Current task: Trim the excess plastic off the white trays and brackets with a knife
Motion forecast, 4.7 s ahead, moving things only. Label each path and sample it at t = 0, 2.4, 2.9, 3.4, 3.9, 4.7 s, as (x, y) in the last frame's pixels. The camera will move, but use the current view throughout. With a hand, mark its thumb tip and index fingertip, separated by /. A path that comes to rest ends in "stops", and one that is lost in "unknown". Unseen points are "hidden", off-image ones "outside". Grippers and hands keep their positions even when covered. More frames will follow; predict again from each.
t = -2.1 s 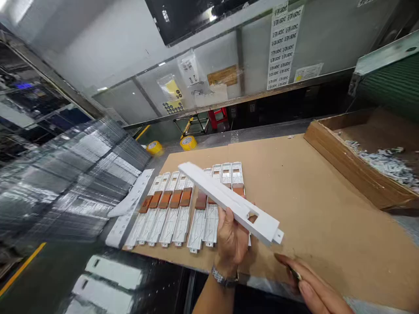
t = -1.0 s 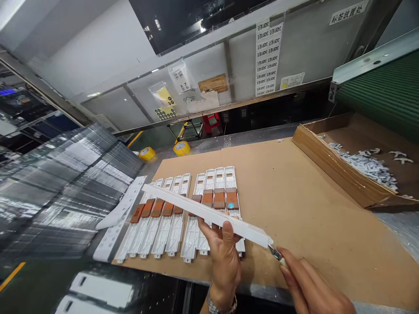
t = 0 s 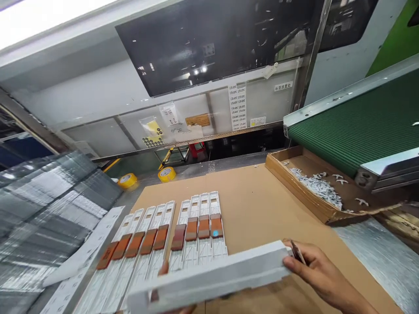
long white plastic bracket: (213, 278) (211, 241) (209, 236) (204, 233) (197, 239) (206, 243)
small trimming knife: (298, 253) hidden hidden hidden (267, 273) (274, 264)
left hand: (170, 271)/(187, 283) (211, 229)/(206, 227) (208, 223)/(204, 220) (210, 234)/(185, 222) (210, 236)/(180, 233) (211, 236)/(184, 229)

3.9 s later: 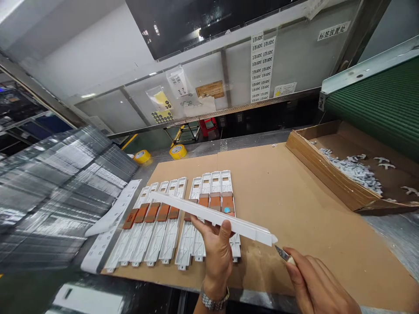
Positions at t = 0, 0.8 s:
long white plastic bracket: (211, 215) (220, 221)
small trimming knife: (286, 256) (294, 248)
right hand: (286, 270)/(283, 249) (294, 265)/(293, 248)

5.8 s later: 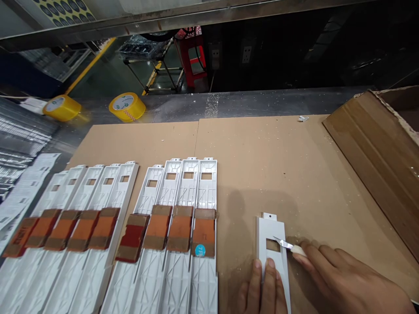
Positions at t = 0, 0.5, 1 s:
right hand: (307, 264)/(297, 251) (311, 261)/(303, 248) (302, 256)/(295, 240)

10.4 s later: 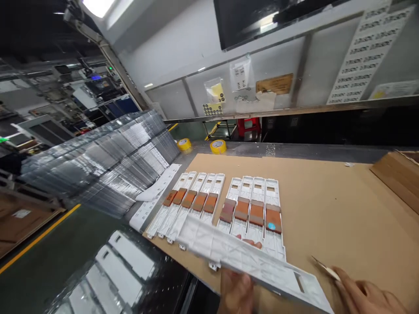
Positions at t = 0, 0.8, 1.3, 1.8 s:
long white plastic bracket: (249, 264) (203, 234) (211, 228) (212, 228)
dark red taped block: (228, 210) (228, 210) (226, 210) (224, 197)
left hand: (243, 274)/(238, 245) (194, 230)/(214, 241) (203, 221)/(219, 233) (202, 226)/(222, 235)

